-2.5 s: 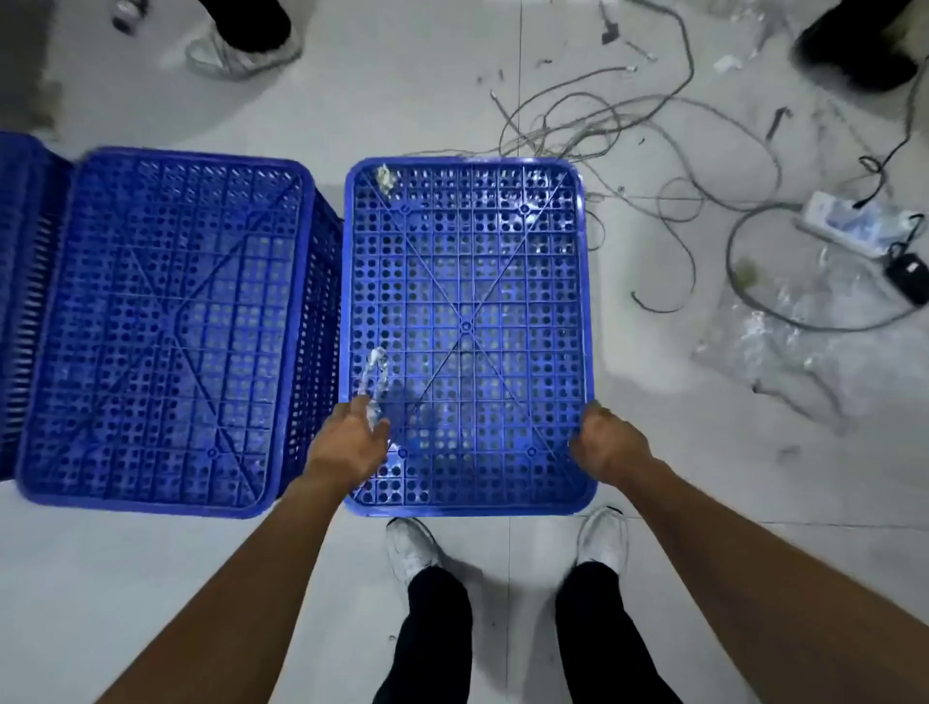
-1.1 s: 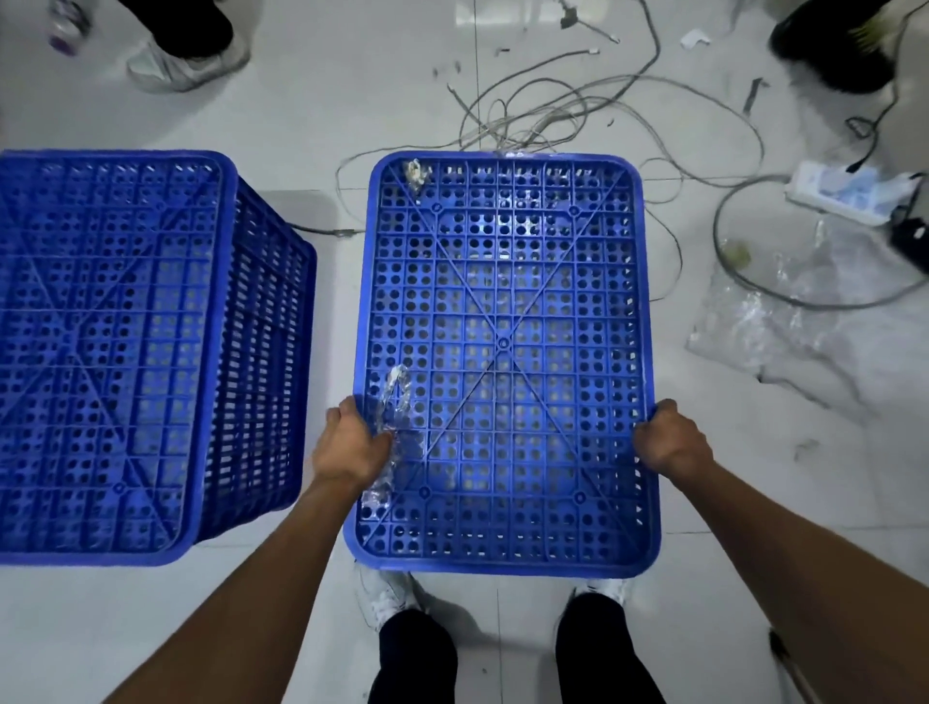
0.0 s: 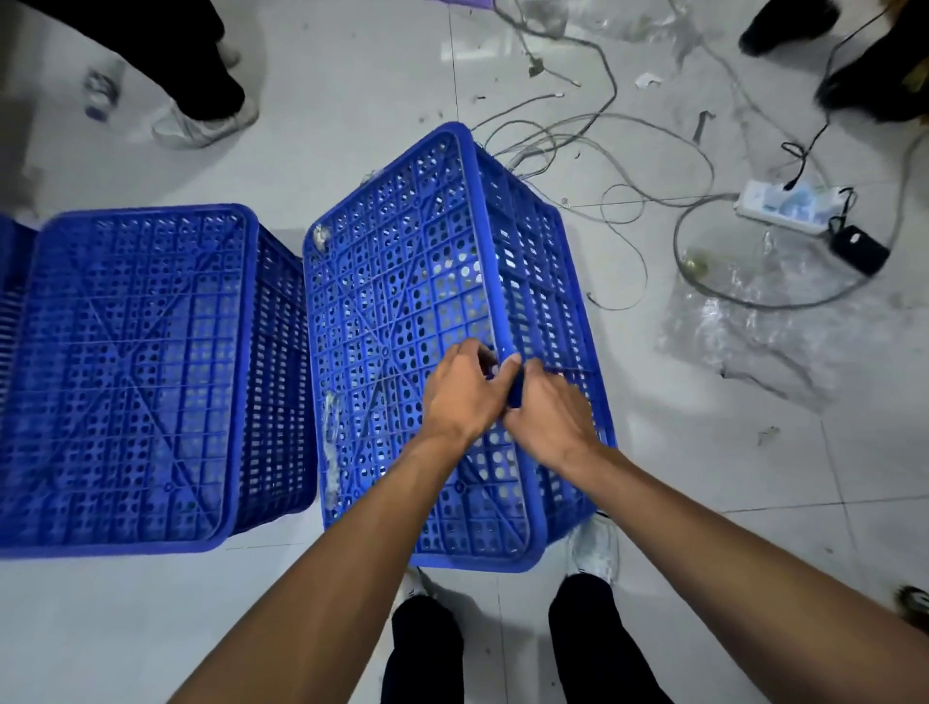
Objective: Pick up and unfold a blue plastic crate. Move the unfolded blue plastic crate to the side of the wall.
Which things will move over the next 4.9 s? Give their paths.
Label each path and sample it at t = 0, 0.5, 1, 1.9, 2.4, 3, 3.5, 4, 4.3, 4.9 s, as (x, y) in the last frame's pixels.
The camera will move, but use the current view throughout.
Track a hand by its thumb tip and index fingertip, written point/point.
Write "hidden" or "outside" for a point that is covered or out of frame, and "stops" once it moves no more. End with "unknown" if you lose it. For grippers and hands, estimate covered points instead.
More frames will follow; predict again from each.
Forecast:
blue perforated plastic crate: (450, 348) (417, 358) (402, 358) (543, 367) (553, 361) (503, 370) (461, 389) (454, 387) (442, 381) (438, 384)
left hand: (516, 354)/(493, 369) (399, 366)/(375, 382) (315, 363)/(299, 378) (434, 368)/(419, 392) (441, 378)/(426, 392) (508, 355)/(489, 378) (405, 402)/(375, 372) (339, 406)/(317, 384) (323, 409)/(297, 389) (321, 407)/(302, 398)
right hand: (505, 397)/(527, 379) (479, 364)/(493, 382) (517, 392)/(531, 413) (662, 374)/(646, 422) (675, 367)/(668, 420) (512, 398)/(532, 416) (403, 445)/(427, 451) (529, 396)/(547, 384) (563, 384)/(583, 378) (551, 364)/(564, 372)

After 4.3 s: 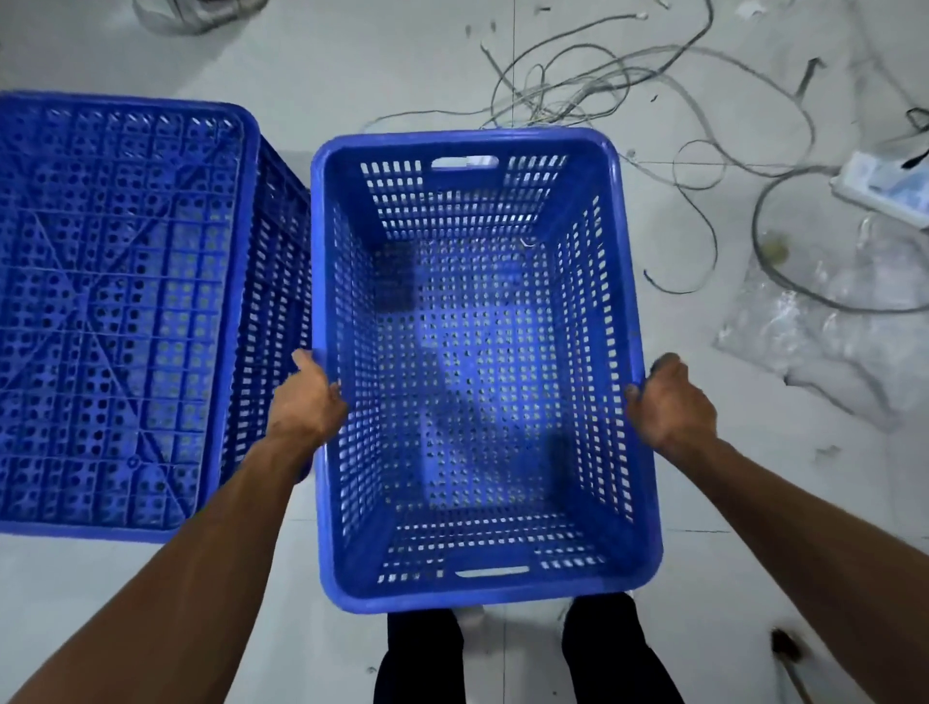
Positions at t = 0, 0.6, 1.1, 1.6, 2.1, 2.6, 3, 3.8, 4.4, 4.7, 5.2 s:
blue perforated plastic crate: (482, 366) (475, 368) (498, 395) (592, 515) hidden hidden hidden hidden outside outside outside
left hand: (331, 386)/(300, 357) (327, 382)/(305, 369) (316, 386)/(288, 371) outside unknown
right hand: (633, 386)/(659, 381) (619, 359)/(632, 370) (667, 369)/(684, 385) outside unknown

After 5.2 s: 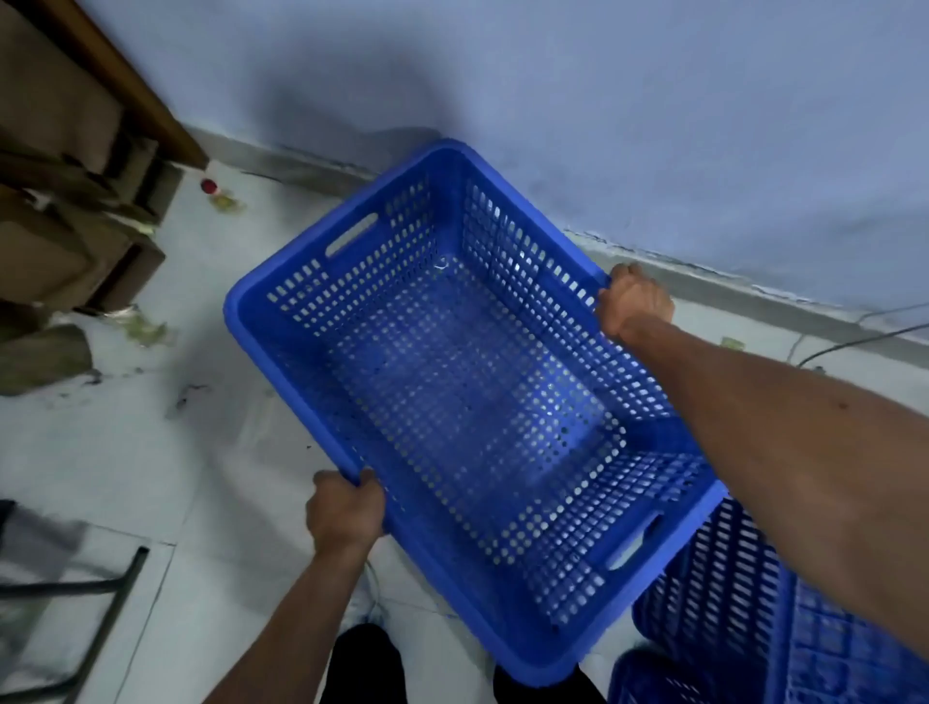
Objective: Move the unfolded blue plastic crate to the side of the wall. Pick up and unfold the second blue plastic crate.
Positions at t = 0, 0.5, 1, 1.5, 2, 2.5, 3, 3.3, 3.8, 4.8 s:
blue perforated plastic crate: (472, 406) (463, 378) (472, 370) (475, 363) (476, 339) (483, 309) (488, 308) (505, 280) stops
left hand: (370, 467)/(352, 485) (398, 459)/(388, 472) (419, 440)/(388, 439) (355, 453)/(372, 435) (440, 483)/(415, 439) (457, 431)/(436, 410) (469, 424)/(455, 401) (498, 486)/(472, 442) outside unknown
right hand: (609, 295)/(619, 280) (588, 275)/(596, 250) (476, 475)/(488, 453) (485, 537)/(474, 504) (537, 502)/(523, 476) (572, 461)/(559, 435) (589, 463)/(579, 434) (683, 536)/(661, 501) outside unknown

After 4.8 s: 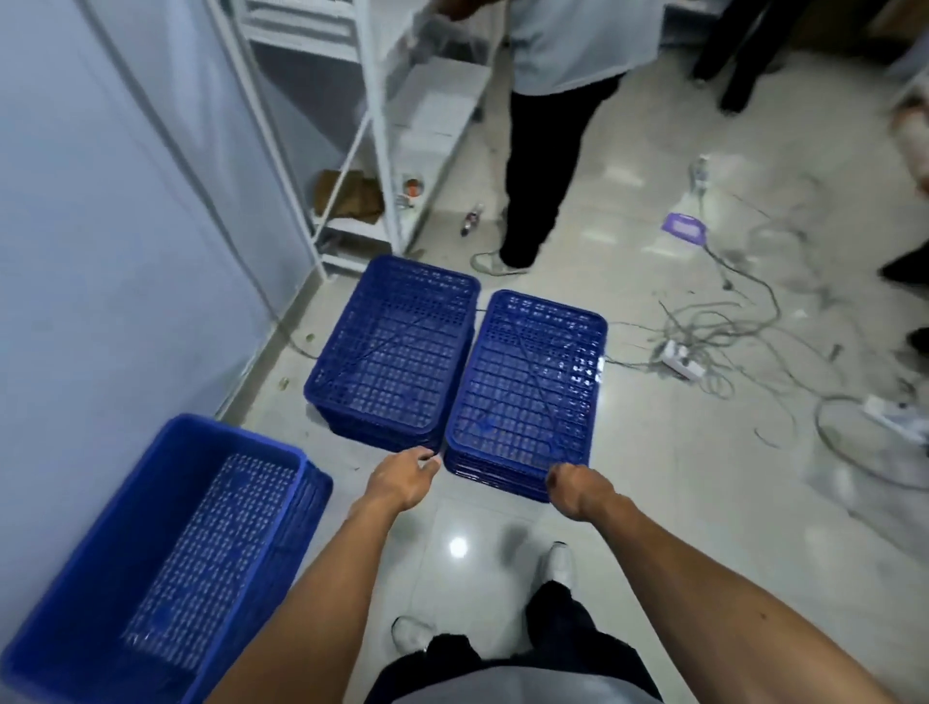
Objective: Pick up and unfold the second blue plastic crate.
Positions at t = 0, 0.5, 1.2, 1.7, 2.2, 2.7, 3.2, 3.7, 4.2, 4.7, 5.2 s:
darker blue perforated plastic crate: (525, 389) (525, 389) (525, 389) (525, 389) (523, 390) (537, 400) (577, 415) (605, 431) (603, 432) (595, 421) (581, 411)
left hand: (437, 456)/(428, 455) (561, 406)/(541, 410) (540, 398)/(523, 401) (491, 407)/(480, 397) (480, 412)/(471, 397) (498, 413)/(485, 406) (524, 422)/(517, 408) (552, 433)/(549, 415) (556, 434)/(548, 410) (584, 419)/(579, 408) (599, 402)/(595, 404)
right hand: (556, 486)/(556, 484) (697, 487)/(684, 478) (642, 467)/(638, 469) (590, 439)/(597, 442) (587, 430)/(592, 438) (599, 447)/(609, 449) (640, 462)/(650, 464) (672, 479)/(683, 480) (680, 475)/(685, 479) (665, 453)/(676, 464) (606, 429)/(621, 435)

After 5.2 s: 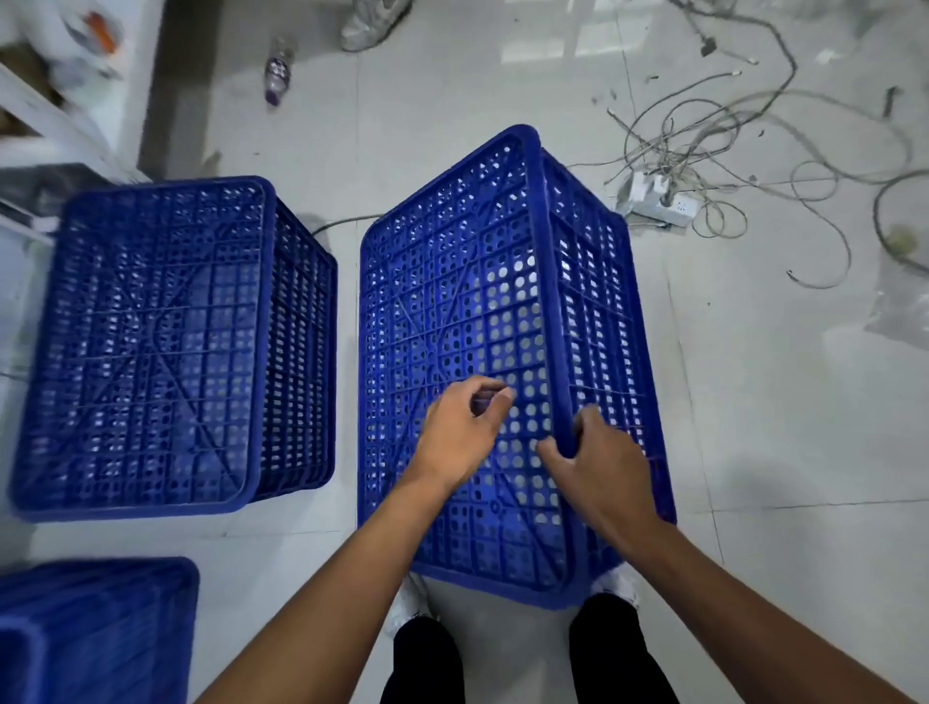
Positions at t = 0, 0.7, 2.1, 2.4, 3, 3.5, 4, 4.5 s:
darker blue perforated plastic crate: (505, 370) (439, 371) (602, 367) (589, 360) (524, 370) (486, 397) (460, 408) (452, 403)
left hand: (509, 388)/(507, 386) (359, 401)/(345, 402) (493, 407)/(485, 396) (484, 411)/(480, 415) (516, 385)/(516, 391) (408, 433)/(388, 434) (368, 474)/(352, 475) (357, 459)/(338, 460)
right hand: (542, 435)/(575, 442) (521, 397)/(545, 374) (709, 381)/(721, 421) (687, 384)/(708, 422) (525, 420)/(549, 428) (415, 465)/(442, 468) (499, 424)/(525, 430) (562, 374)/(572, 370)

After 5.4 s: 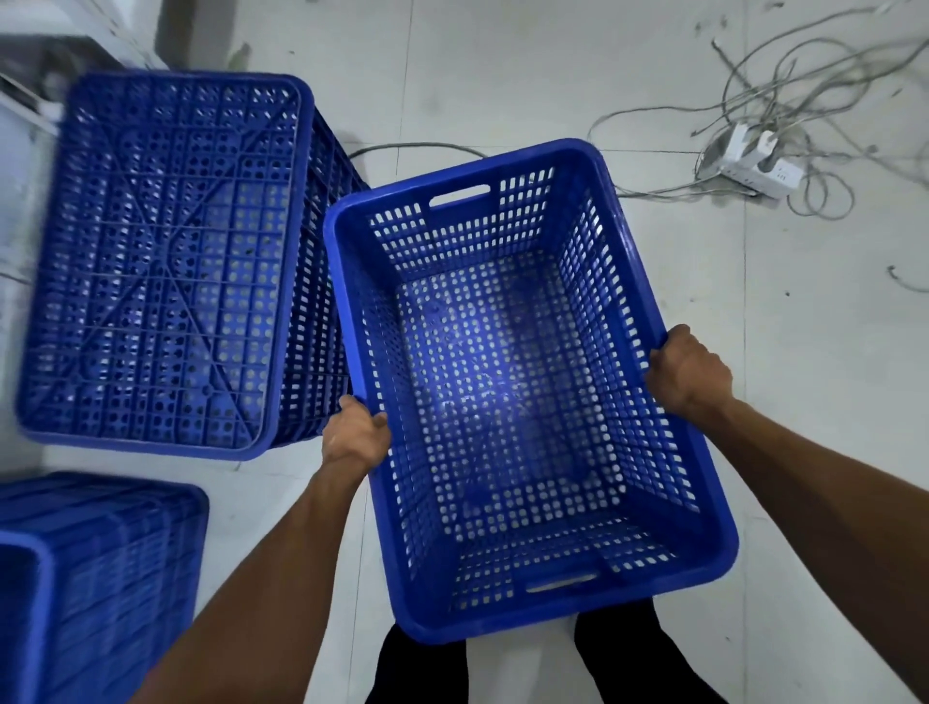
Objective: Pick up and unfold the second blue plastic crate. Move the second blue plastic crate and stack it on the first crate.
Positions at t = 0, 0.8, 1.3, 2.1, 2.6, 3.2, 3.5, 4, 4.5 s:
darker blue perforated plastic crate: (515, 389) (790, 701) hidden hidden outside outside outside outside outside
left hand: (379, 413)/(351, 411) outside unknown
right hand: (651, 361)/(669, 355) outside unknown

